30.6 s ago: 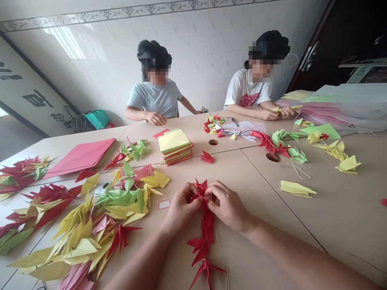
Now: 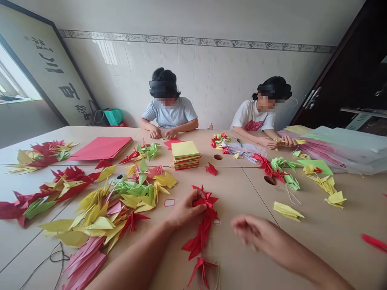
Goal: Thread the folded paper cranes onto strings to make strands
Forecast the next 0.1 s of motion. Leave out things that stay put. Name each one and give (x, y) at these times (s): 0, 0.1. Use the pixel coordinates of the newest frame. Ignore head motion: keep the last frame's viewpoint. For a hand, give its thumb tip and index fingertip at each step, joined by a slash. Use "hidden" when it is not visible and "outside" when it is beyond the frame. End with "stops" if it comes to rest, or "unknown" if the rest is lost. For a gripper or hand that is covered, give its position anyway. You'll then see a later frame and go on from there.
right hand: (231, 219)/(227, 217) (224, 208)/(219, 209)

